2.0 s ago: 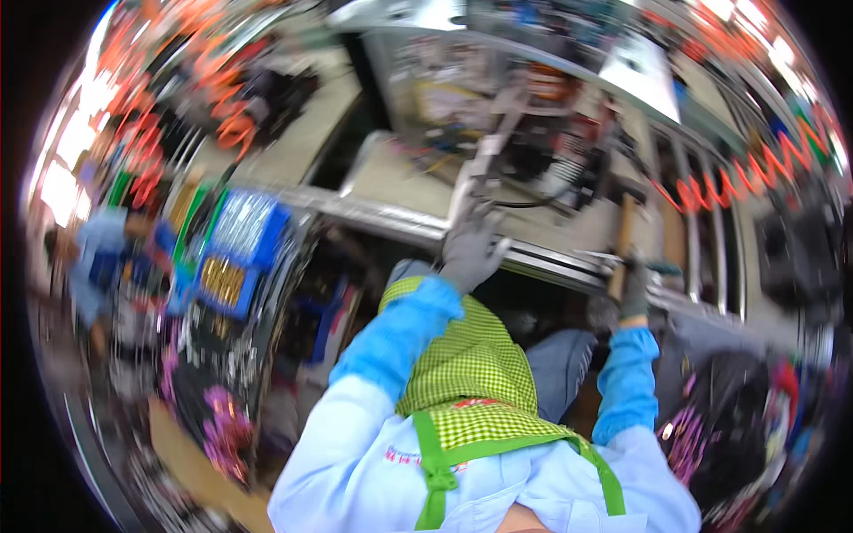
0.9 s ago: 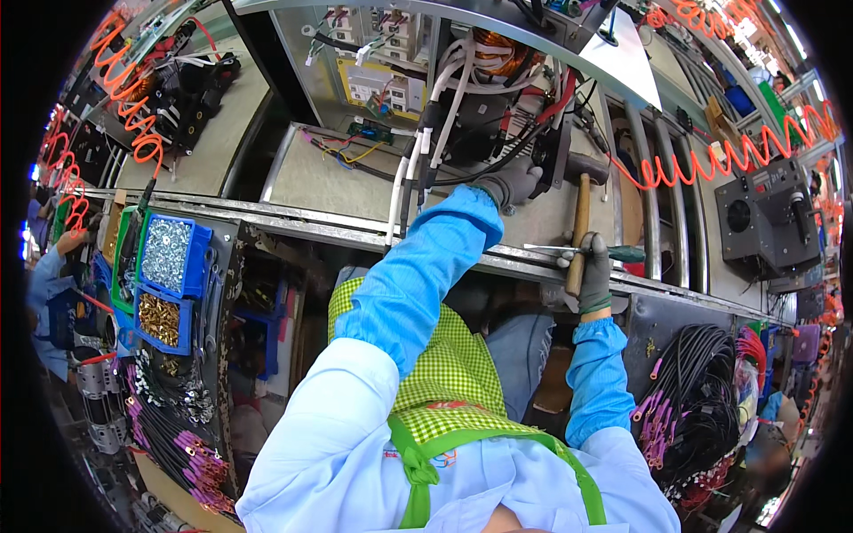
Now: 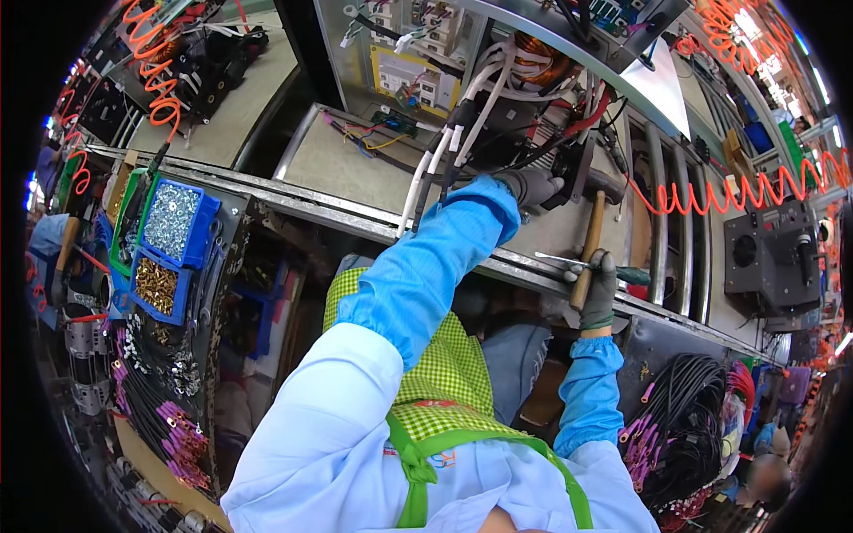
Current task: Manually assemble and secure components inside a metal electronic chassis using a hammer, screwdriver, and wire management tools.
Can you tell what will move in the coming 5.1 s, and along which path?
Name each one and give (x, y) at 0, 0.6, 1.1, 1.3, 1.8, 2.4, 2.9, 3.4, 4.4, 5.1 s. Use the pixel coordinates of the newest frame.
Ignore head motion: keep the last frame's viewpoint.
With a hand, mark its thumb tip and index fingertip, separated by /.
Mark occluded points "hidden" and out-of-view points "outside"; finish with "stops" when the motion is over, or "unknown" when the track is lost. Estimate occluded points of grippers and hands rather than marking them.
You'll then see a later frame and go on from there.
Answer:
wooden-handled hammer: (594, 227) (588, 226) (593, 219) (586, 217) (600, 223) (650, 255) (665, 312) (667, 324) (652, 318) (650, 231)
green-handled screwdriver: (609, 270) (607, 271) (601, 253) (596, 248) (590, 262) (659, 226) (617, 140) (604, 140) (594, 129) (606, 134)
left hand: (563, 182)/(551, 190) (562, 186)/(552, 195) (502, 162)/(516, 156) (498, 168)/(515, 160) (550, 207)/(554, 182) (663, 260)/(673, 224) (631, 176)/(626, 138) (634, 174)/(602, 129) (630, 160)/(595, 117) (631, 171)/(616, 138)
right hand: (610, 256)/(596, 262) (598, 262)/(584, 267) (590, 232)/(570, 229) (588, 229)/(567, 227) (567, 243)/(555, 251) (589, 305)/(615, 285) (613, 345)/(632, 332) (611, 355)/(627, 342) (601, 354)/(616, 341) (619, 298)/(652, 260)

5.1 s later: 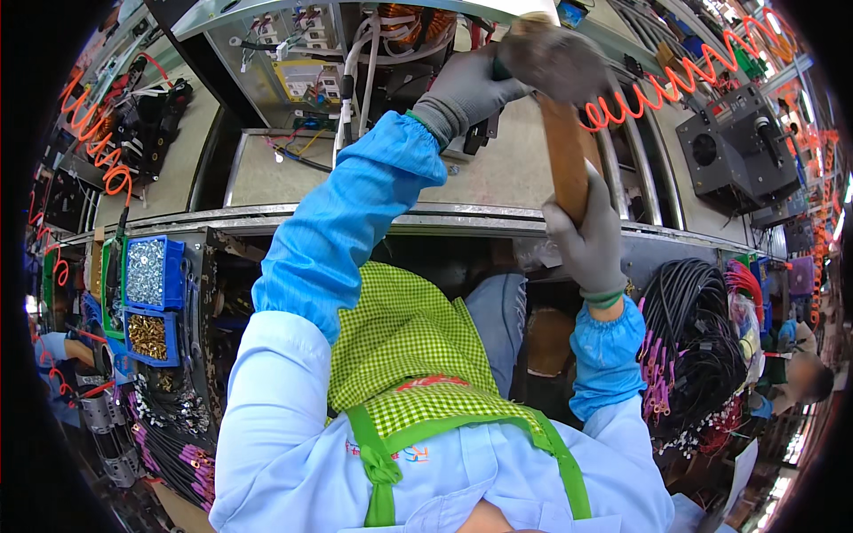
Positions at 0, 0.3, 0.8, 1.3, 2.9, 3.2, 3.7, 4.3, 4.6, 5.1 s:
wooden-handled hammer: (564, 133) (680, 113) (672, 113) (630, 125) (629, 127) (617, 122) (682, 91) (742, 125) (663, 130) (649, 140)
green-handled screwdriver: (498, 64) (502, 58) (503, 73) (502, 62) (503, 57) (508, 49) (518, 44) (517, 44) (501, 64) (488, 65)
left hand: (532, 88)/(512, 65) (540, 79)/(512, 64) (536, 91)/(511, 81) (539, 82)/(509, 74) (541, 78)/(510, 62) (545, 70)/(516, 53) (546, 64)/(521, 45) (549, 68)/(519, 53) (536, 79)/(508, 75) (526, 82)/(498, 73)
right hand: (555, 208)/(579, 161) (599, 195)/(629, 144) (610, 200)/(629, 161) (586, 208)/(603, 171) (587, 214)/(597, 182) (577, 208)/(590, 173) (625, 180)/(635, 140) (643, 188)/(660, 149) (605, 210)/(620, 179) (593, 220)/(605, 183)

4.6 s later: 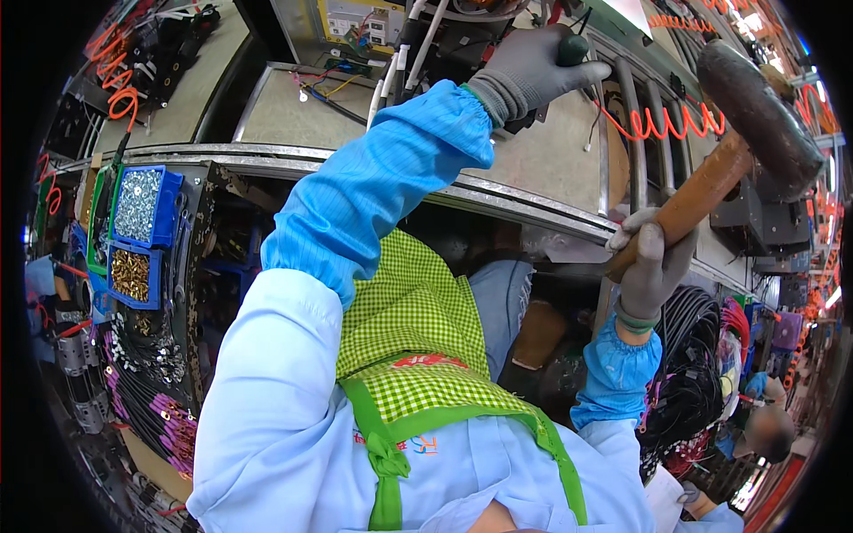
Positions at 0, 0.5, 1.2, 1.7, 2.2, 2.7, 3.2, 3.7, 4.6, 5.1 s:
wooden-handled hammer: (721, 165) (705, 170) (682, 174) (612, 153) (601, 136) (665, 237) (570, 240) (547, 231) stops
green-handled screwdriver: (570, 51) (557, 48) (551, 53) (557, 55) (536, 53) (527, 55) (481, 46) (478, 42) (526, 61) (528, 73)
left hand: (605, 76)/(573, 63) (595, 77)/(563, 58) (592, 80)/(558, 63) (590, 79)/(563, 53) (573, 78)/(551, 61) (574, 77)/(549, 69) (512, 50)/(508, 48) (504, 54)/(498, 38) (564, 79)/(547, 59) (561, 92)/(548, 72)
right hand: (650, 226)/(668, 198) (635, 232)/(651, 198) (620, 236)/(633, 208) (587, 222)/(605, 204) (588, 201)/(611, 184) (610, 274)/(617, 261) (551, 254)/(543, 251) (530, 239)/(518, 242) (537, 260)/(521, 250) (538, 261)/(522, 251)

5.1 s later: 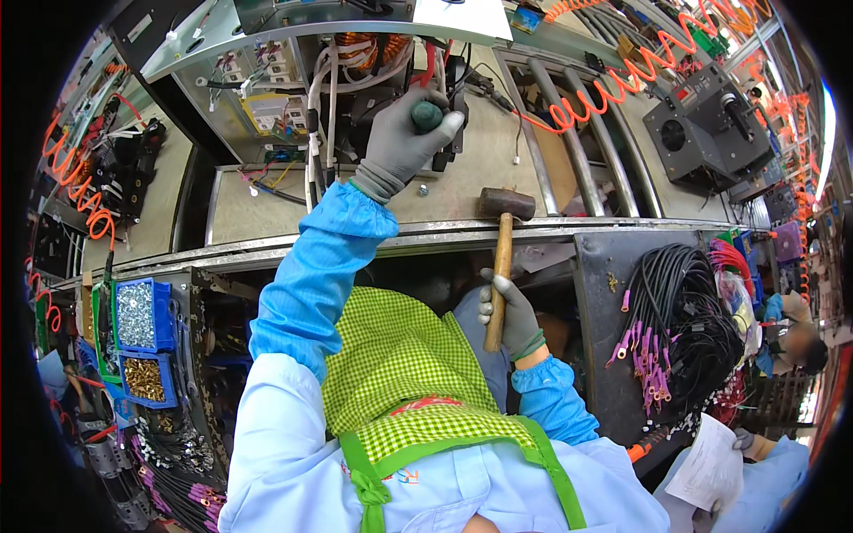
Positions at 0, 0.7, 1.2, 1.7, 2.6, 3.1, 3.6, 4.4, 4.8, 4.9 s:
wooden-handled hammer: (504, 253) (504, 250) (490, 242) (490, 240) (480, 242) (498, 248) (498, 247) (542, 198) (562, 146) (672, 149)
green-handled screwdriver: (425, 116) (426, 135) (384, 163) (381, 142) (370, 130) (394, 147) (457, 204) (455, 107) (462, 98) (463, 94)
left hand: (459, 122)/(444, 107) (461, 142)/(449, 125) (409, 158)/(404, 141) (405, 134)/(400, 122) (402, 127)/(395, 111) (431, 144)/(422, 128) (473, 196)/(469, 175) (478, 126)/(466, 104) (486, 118)/(470, 97) (489, 114)/(470, 97)
right hand: (500, 279)/(485, 274) (500, 277)/(486, 274) (477, 268)/(466, 275) (478, 257)/(464, 263) (470, 259)/(455, 263) (496, 273)/(476, 270) (495, 271)/(474, 271) (504, 262)/(514, 244) (528, 232)/(546, 209) (566, 231)/(592, 193)

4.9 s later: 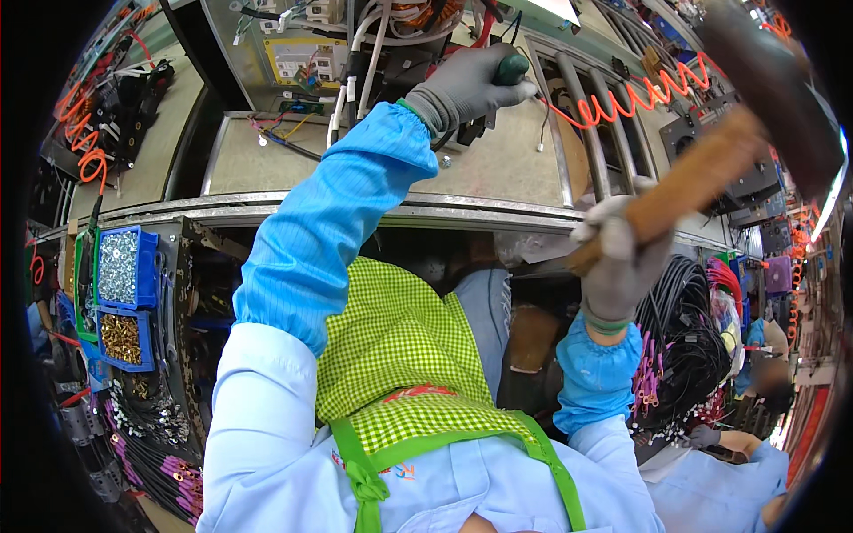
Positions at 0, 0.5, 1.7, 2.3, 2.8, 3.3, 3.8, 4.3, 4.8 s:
wooden-handled hammer: (716, 160) (705, 155) (564, 131) (696, 170) (629, 170) (621, 159) (594, 83) (709, 114) (596, 157)
green-handled screwdriver: (509, 69) (499, 71) (490, 66) (493, 65) (494, 58) (500, 53) (503, 40) (500, 70) (481, 112)
left hand: (533, 94)/(515, 74) (524, 92)/(505, 79) (519, 93)/(502, 81) (519, 84)/(499, 71) (527, 81)/(501, 59) (531, 74)/(505, 59) (531, 66)/(506, 51) (533, 85)/(504, 71) (536, 136)/(516, 101)
right hand: (609, 218)/(634, 187) (612, 204)/(635, 183) (551, 205)/(571, 186) (609, 197)/(627, 182) (583, 228)/(594, 210) (577, 224)/(587, 199) (569, 164)/(592, 144) (644, 179)/(660, 146) (576, 214)/(579, 205)

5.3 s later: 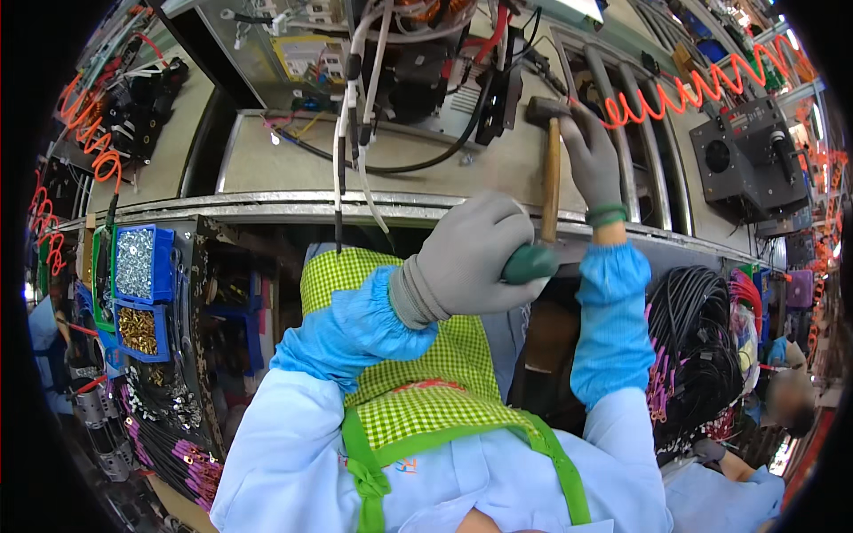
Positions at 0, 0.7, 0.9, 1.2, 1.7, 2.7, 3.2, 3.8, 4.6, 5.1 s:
wooden-handled hammer: (552, 160) (552, 160) (552, 160) (552, 160) (552, 160) (552, 160) (552, 160) (549, 159) (633, 227) (615, 230)
green-handled screwdriver: (528, 264) (512, 146) (511, 145) (514, 144) (509, 150) (512, 147) (510, 150) (451, 66) (482, 53) (502, 46)
left hand: (535, 267)/(526, 238) (503, 161)/(494, 146) (500, 159)/(492, 145) (498, 160)/(490, 145) (506, 165)/(496, 147) (503, 162)/(495, 148) (502, 164)/(496, 150) (508, 87)/(491, 65) (528, 58)/(502, 50) (545, 59)/(517, 45)
right hand: (565, 123)/(568, 111) (539, 63)/(499, 74) (529, 67)/(503, 73) (513, 69)/(504, 70) (496, 81)/(502, 67) (497, 82)/(505, 70) (497, 78)/(503, 69) (540, 178)/(560, 170) (596, 290)/(596, 251) (586, 296)/(582, 262)

